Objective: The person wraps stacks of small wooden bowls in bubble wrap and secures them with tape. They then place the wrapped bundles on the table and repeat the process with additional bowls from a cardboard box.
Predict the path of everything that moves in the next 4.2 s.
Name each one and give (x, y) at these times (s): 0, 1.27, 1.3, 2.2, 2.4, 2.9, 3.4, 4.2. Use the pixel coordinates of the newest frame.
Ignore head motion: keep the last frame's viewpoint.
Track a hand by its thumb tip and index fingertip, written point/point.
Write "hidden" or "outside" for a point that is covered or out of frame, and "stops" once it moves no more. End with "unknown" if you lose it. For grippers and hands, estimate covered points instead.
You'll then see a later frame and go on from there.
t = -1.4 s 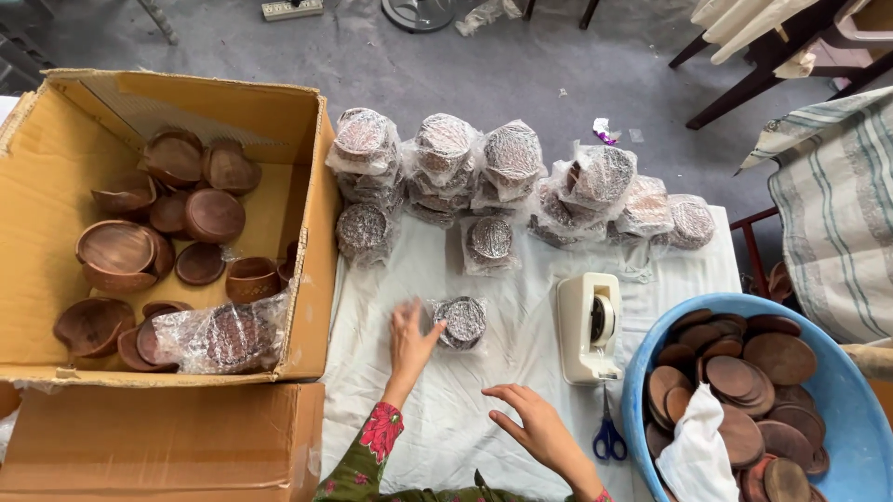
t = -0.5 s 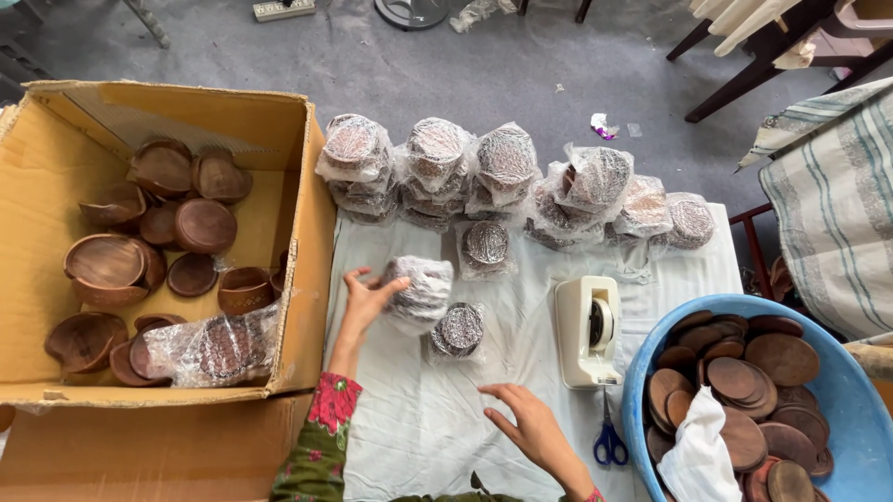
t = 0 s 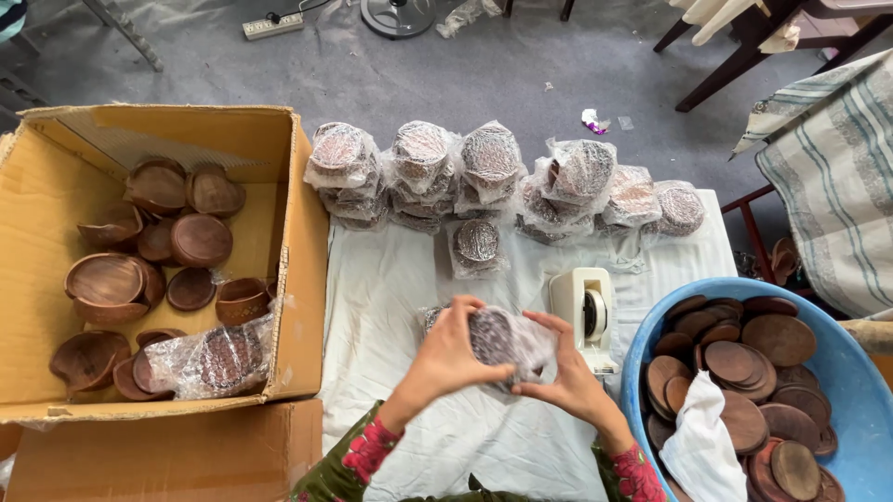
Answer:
bubble-wrapped wooden bundle: (508, 346) (353, 237) (354, 238) (355, 248) stops
bubble-wrapped wooden bundle: (434, 322) (450, 325) (448, 327) (665, 170) (635, 181) stops
bubble-wrapped wooden bundle: (477, 243) (477, 243) (477, 243) (477, 243) (477, 243) (477, 243) (475, 242) (700, 238)
left hand: (510, 370)/(476, 302) (378, 246)/(332, 225) (377, 244)/(332, 225) (429, 355)/(419, 336) stops
right hand: (511, 388)/(537, 315) (445, 359)/(466, 301) (443, 358)/(461, 297) (630, 188)/(696, 169) (616, 202)/(667, 174) (611, 191)/(666, 188) (479, 269)/(494, 228) (676, 259)/(729, 211)

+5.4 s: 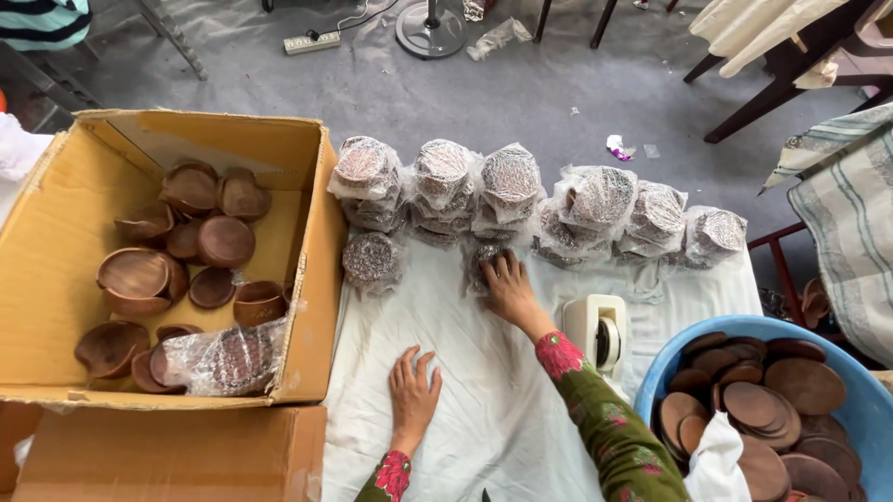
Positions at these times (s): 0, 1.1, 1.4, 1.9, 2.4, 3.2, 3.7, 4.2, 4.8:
bubble-wrapped wooden bundle: (490, 266) (744, 207) (750, 213) (739, 222) stops
left hand: (437, 370)/(428, 351) (437, 368)/(430, 350) (436, 370)/(428, 352) (437, 368)/(429, 350) (440, 367)/(430, 347) (445, 490)/(441, 455) outside/(416, 494) (193, 464)/(206, 448) (179, 302)/(165, 262)
right hand: (484, 305)/(483, 260) (725, 251)/(774, 183) (709, 237)/(767, 202) (706, 230)/(749, 218) (481, 413)/(487, 376) (497, 450)/(517, 407) (501, 439)/(507, 400) (500, 434)/(510, 401) (510, 442)/(518, 401)

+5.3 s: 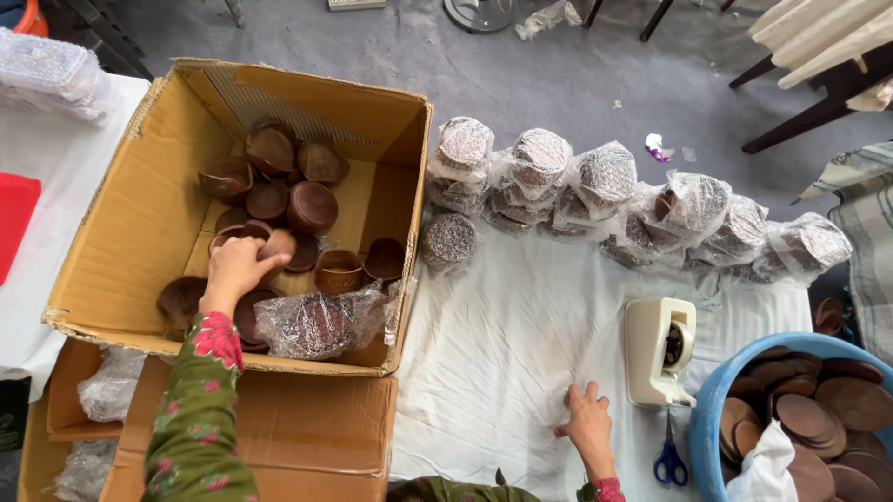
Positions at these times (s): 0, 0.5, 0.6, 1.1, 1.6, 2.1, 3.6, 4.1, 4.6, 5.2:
wooden bowl: (271, 248) (368, 218) (378, 218) (523, 393) (564, 397) (572, 403) (347, 255) stops
wooden bowl: hidden hidden hidden (518, 382) (504, 383) (300, 252) hidden (283, 249) stops
wooden discs in loose bubble wrap: (315, 325) (315, 325) (315, 325) (315, 325) (315, 325) (315, 325) (311, 255) (530, 359) (555, 370) (555, 370)
left hand: (283, 260)/(260, 252) (340, 210)/(359, 211) (346, 215)/(368, 215) (541, 433)/(546, 406) (500, 428)/(491, 372) (288, 237)/(240, 232) (321, 271)/(266, 245) (520, 348)/(489, 331) (540, 378)/(508, 346) (525, 432)/(503, 392)
right hand: (560, 438)/(570, 402) (560, 436)/(572, 400) (560, 435)/(572, 401) (563, 391)/(527, 375) (583, 395)/(572, 366) (612, 397)/(563, 371) (568, 438)/(560, 427) (570, 424)/(562, 409) (593, 404)/(596, 389) (564, 449)/(595, 404)

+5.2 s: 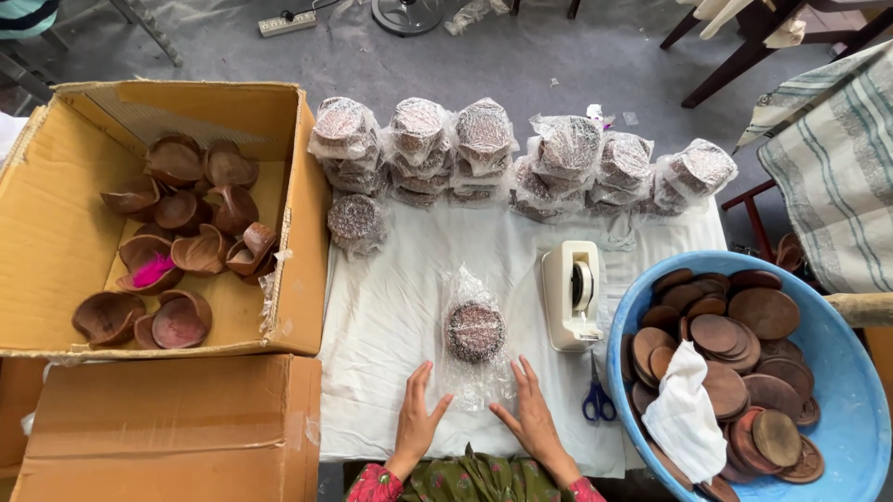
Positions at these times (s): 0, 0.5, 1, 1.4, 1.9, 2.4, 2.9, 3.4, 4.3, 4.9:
wooden discs in loose bubble wrap: (474, 332) (474, 332) (476, 331) (476, 337) (478, 340) (478, 334) (475, 352) stops
left hand: (453, 397)/(428, 362) (450, 391)/(439, 379) (457, 396)/(463, 371) (456, 399)/(450, 390) (464, 335)/(446, 317) (443, 340)/(457, 313) (443, 405)/(448, 386) (452, 399)/(442, 382) (464, 408)/(469, 393) (477, 418)/(480, 408)
right hand: (490, 407)/(514, 359) (486, 416)/(486, 369) (495, 394)/(490, 383) (490, 408)/(486, 396) (500, 335)/(504, 324) (507, 341)/(507, 309) (512, 390)/(507, 372) (500, 392)/(507, 385) (500, 417)/(494, 406) (492, 427)/(489, 415)

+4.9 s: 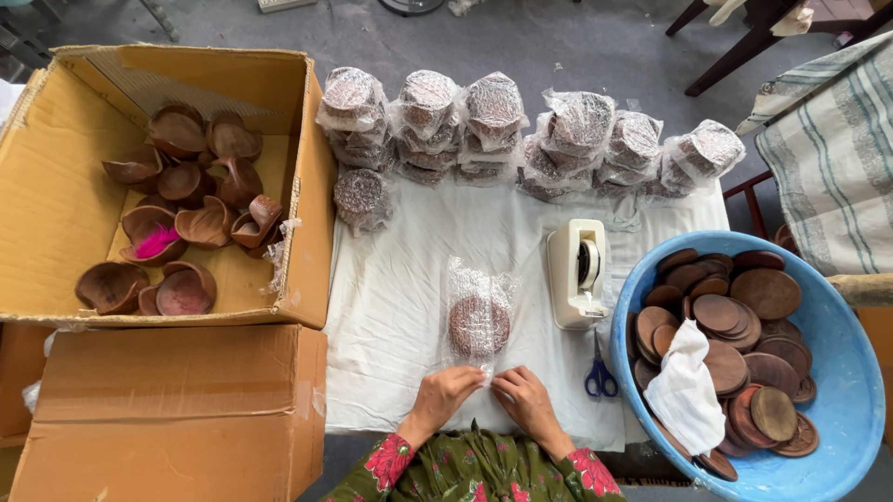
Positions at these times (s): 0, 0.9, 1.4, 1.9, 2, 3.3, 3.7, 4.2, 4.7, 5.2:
left hand: (480, 385)/(483, 376) (482, 403)/(485, 398) (463, 402)/(467, 387) (464, 373)/(461, 368) (463, 374)/(460, 369) (471, 366)/(458, 346) (459, 361)/(451, 352) (470, 326)/(473, 321) (464, 297)/(468, 291) (370, 402)/(376, 388)
right hand: (494, 395)/(492, 384) (500, 421)/(489, 404) (490, 418)/(483, 378) (488, 396)/(483, 368) (490, 394)/(482, 368) (487, 362)/(487, 352) (481, 352)/(493, 333) (481, 352)/(494, 330) (482, 350)/(496, 315) (479, 354)/(491, 336)

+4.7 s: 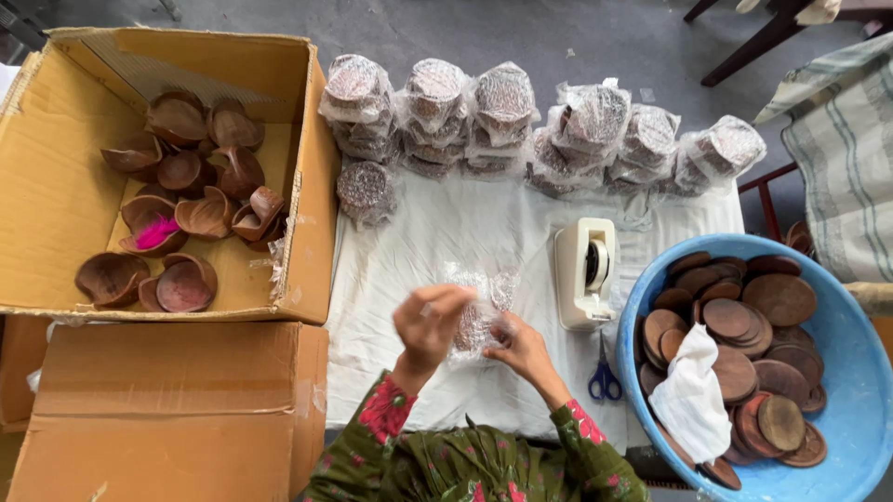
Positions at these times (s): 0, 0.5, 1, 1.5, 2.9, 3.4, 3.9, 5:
left hand: (470, 303)/(474, 297) (370, 402)/(377, 387) (462, 345)/(468, 332) (474, 356)/(477, 343) (483, 357)/(479, 352) (482, 361)/(479, 338) (480, 358)/(481, 302) (479, 363)/(456, 302)
right hand: (485, 352)/(500, 317) (482, 357)/(494, 338) (481, 354)/(492, 335) (483, 351)/(492, 335) (484, 350)/(497, 332) (484, 352)/(496, 333) (485, 350)/(497, 331) (474, 332)/(488, 323)

